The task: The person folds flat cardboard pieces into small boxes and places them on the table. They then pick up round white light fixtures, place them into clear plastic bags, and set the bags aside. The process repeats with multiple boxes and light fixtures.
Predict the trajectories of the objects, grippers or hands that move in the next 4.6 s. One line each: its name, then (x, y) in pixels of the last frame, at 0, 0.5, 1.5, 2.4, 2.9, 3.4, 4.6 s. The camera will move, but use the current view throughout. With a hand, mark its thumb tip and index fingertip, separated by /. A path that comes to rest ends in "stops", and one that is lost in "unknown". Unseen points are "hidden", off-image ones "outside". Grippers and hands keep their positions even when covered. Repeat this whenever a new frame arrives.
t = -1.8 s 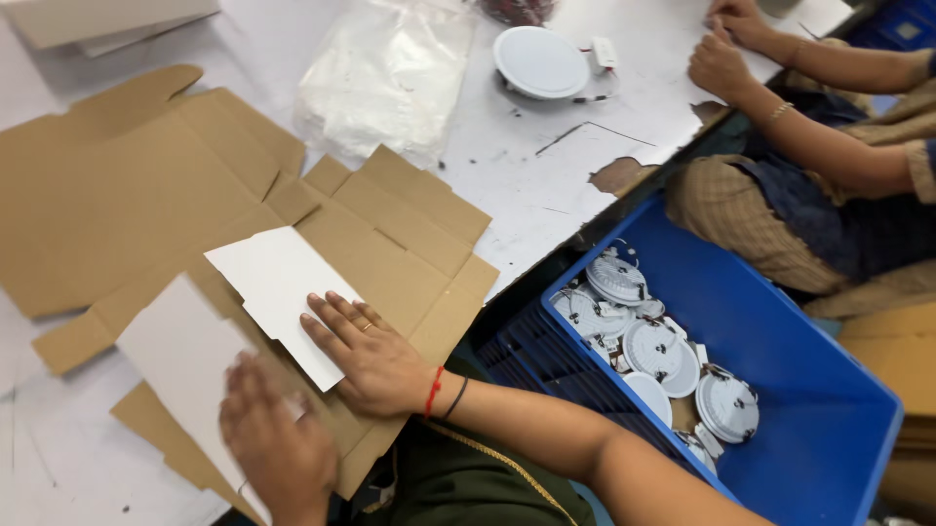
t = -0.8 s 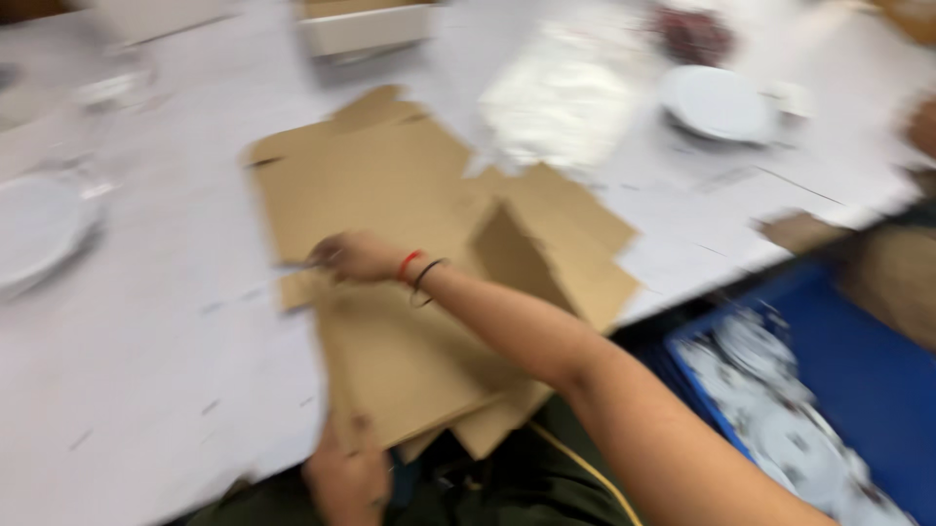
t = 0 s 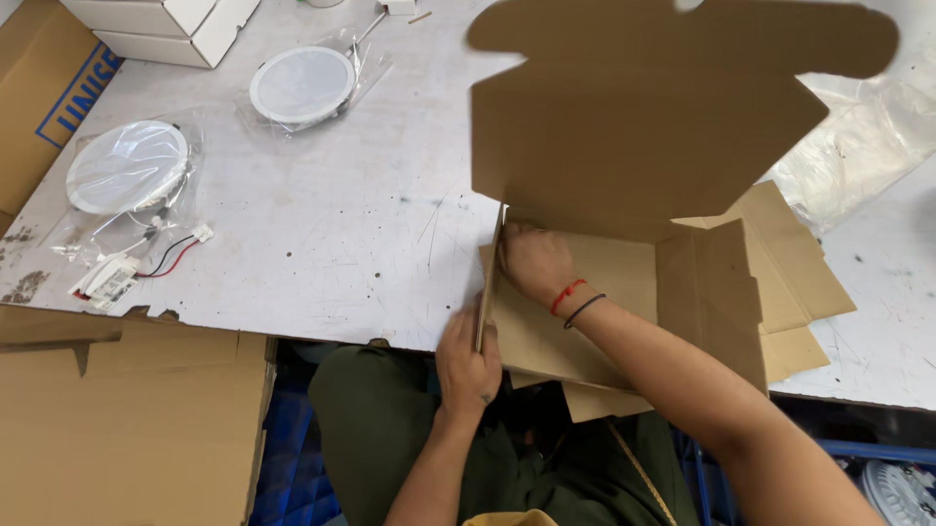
folding cardboard box: (600, 270) (615, 266) (578, 261) (546, 236) (532, 217) (487, 110) hidden
folding cardboard box: (790, 278) (790, 278) (790, 278) (790, 278) (790, 278) (790, 278) (635, 217)
left hand: (486, 321)/(481, 289) (533, 337)/(533, 302) (658, 402)/(626, 379) (650, 347)/(624, 296) (588, 328)/(572, 311) (482, 173)/(454, 136) (468, 246)/(436, 226)
right hand: (501, 245)/(514, 242) (550, 256)/(549, 254) (647, 256)/(668, 256) (608, 230)/(639, 201) (600, 241)/(611, 234) (663, 250)/(662, 256) (759, 293)/(796, 283)

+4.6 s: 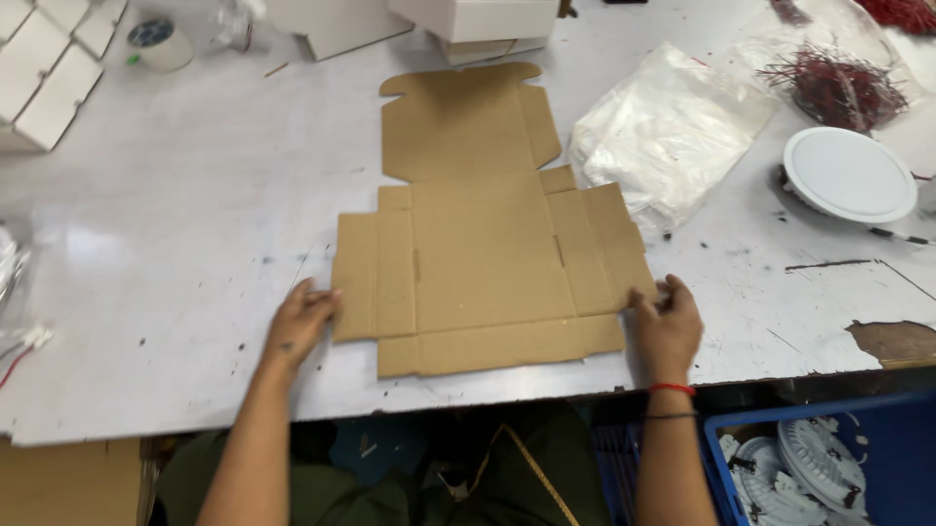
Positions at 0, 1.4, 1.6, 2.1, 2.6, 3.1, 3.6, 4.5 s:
folding cardboard box: (483, 241) (451, 284) (452, 304) (483, 338) (503, 319) (492, 308) (474, 294) (433, 293)
left hand: (341, 293)/(309, 276) (396, 365)/(370, 323) (387, 394)/(370, 347) (371, 424)/(363, 380) (376, 404)/(383, 349) (413, 338)/(379, 309) (510, 421)/(486, 367) (535, 411)/(497, 376)
right hand: (628, 290)/(659, 275) (459, 402)/(464, 394) (421, 306)/(418, 308) (408, 256)/(420, 251) (410, 303)/(415, 295) (473, 315)/(472, 316) (556, 274)/(585, 270) (544, 233)/(524, 220)

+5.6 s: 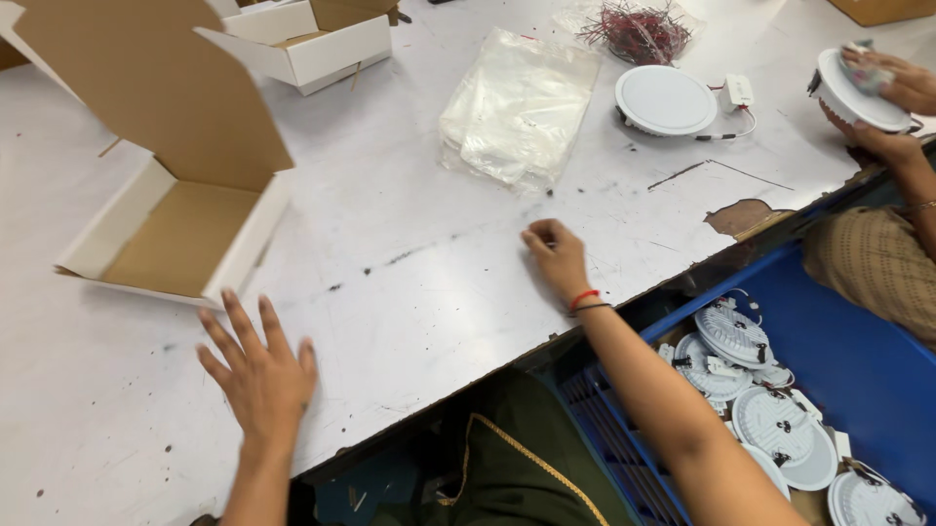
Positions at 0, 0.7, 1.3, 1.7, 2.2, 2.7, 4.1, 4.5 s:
clear plastic bag: hidden hidden hidden (426, 175) (401, 240) (361, 261) (407, 313) (300, 326)
left hand: (306, 347)/(266, 308) (421, 335)/(396, 307) (513, 201)/(503, 164) (513, 167)/(510, 141) (266, 262)/(347, 241) (296, 311)/(300, 304) (479, 371)/(479, 353) (392, 338)/(393, 324)
right hand: (527, 234)/(531, 231) (505, 177)/(501, 163) (517, 161)/(517, 159) (502, 228)/(509, 235) (500, 179)/(497, 183) (470, 231)/(469, 233) (386, 275)/(357, 276) (421, 357)/(404, 356)

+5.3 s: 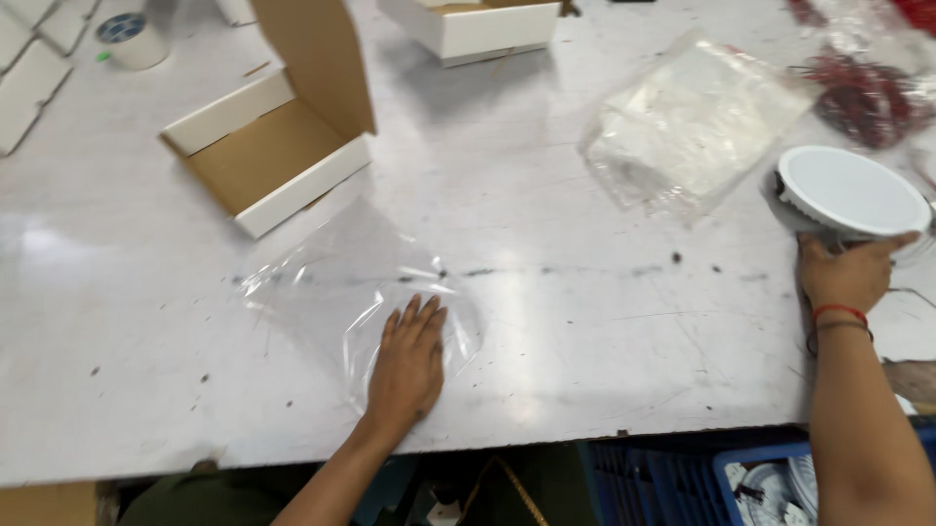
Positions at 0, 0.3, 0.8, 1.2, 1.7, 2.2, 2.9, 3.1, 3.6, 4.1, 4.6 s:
clear plastic bag: (358, 300) (370, 282) (373, 267) (374, 270) (380, 258) (395, 263) (405, 236) (423, 233) (365, 274) (369, 257) (381, 249)
round white light fixture with driver: (851, 191) (700, 246) (542, 305) (521, 302) (526, 366) (569, 382) (464, 403) (478, 386) (475, 367) (456, 389) (474, 421)
left hand: (435, 341)/(440, 310) (434, 328)/(438, 298) (450, 333)/(457, 303) (433, 313)/(443, 282) (441, 307)/(453, 284) (443, 329)/(457, 316) (439, 318)/(446, 301) (446, 353)/(459, 328) (453, 341)/(433, 300) (417, 311)/(421, 298) (422, 324)/(428, 313)
right hand: (800, 237)/(915, 230) (690, 310)/(745, 281) (592, 317)/(601, 285) (551, 340)/(571, 312) (571, 397)/(583, 367) (613, 418)/(617, 385) (484, 431)/(501, 400) (493, 411)/(511, 373) (492, 395)/(514, 334) (477, 408)/(501, 347) (506, 444)/(516, 380)

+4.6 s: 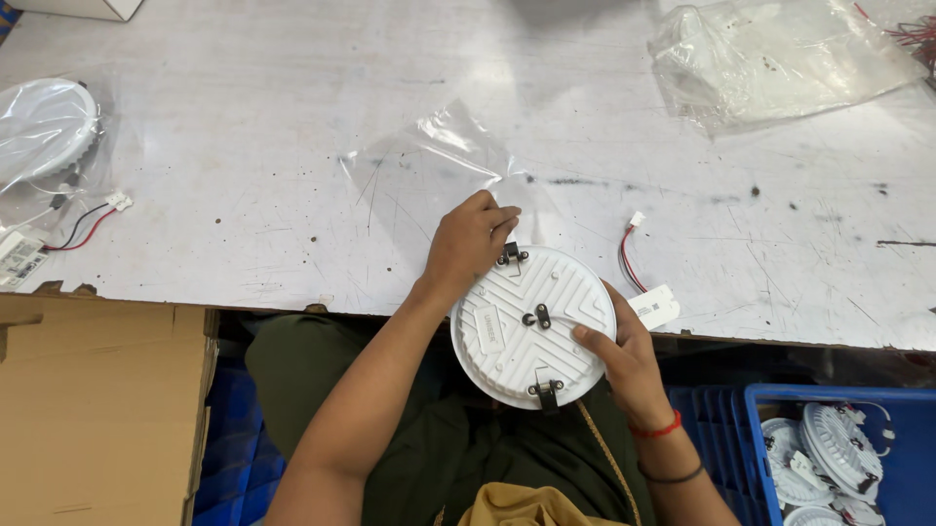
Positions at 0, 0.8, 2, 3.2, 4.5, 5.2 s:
clear plastic bag: (439, 175) (518, 205) outside outside hidden hidden
round white light fixture with driver: (532, 326) (518, 200) outside outside hidden hidden
bagged round white light fixture: (41, 131) (41, 131) (41, 131) (193, 17) outside outside
left hand: (511, 221)/(515, 214) (602, 311)/(613, 300) (376, 166)/(362, 142) (249, 54)/(187, 28) (394, 286)/(379, 244) (564, 256)/(554, 216)
right hand: (579, 332)/(589, 284) (553, 247)/(556, 227) (339, 113)/(338, 92) (381, 185)/(384, 172) (606, 207)/(602, 198) (685, 117)/(683, 106)

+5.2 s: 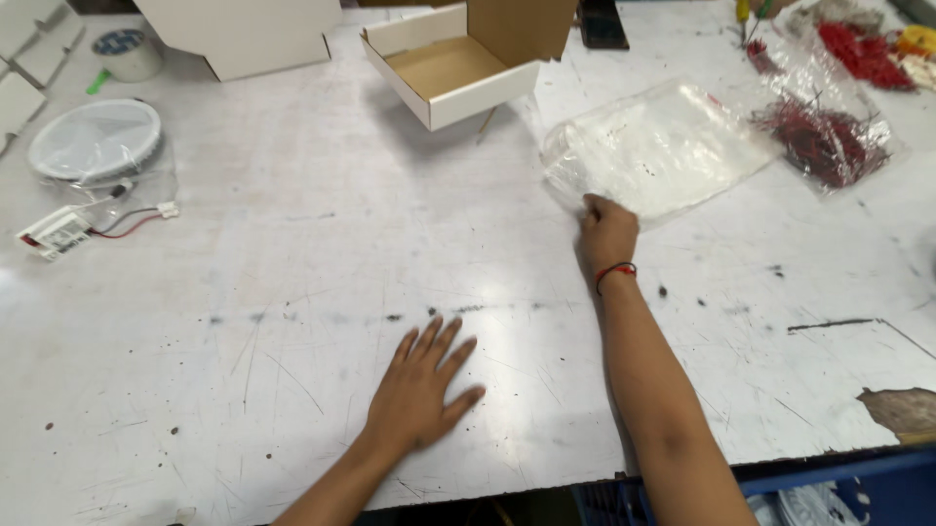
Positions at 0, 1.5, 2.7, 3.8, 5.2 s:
clear plastic bag: hidden (463, 309) (100, 324) (435, 234) (370, 315)
left hand: (487, 385)/(473, 336) (407, 335)/(404, 325) (259, 321)/(235, 352) (435, 340)/(407, 285) (414, 349)/(413, 342)
right hand: (589, 213)/(586, 202) (543, 286)/(534, 293) (481, 312)/(477, 301) (486, 324)/(498, 311) (456, 380)/(445, 368)

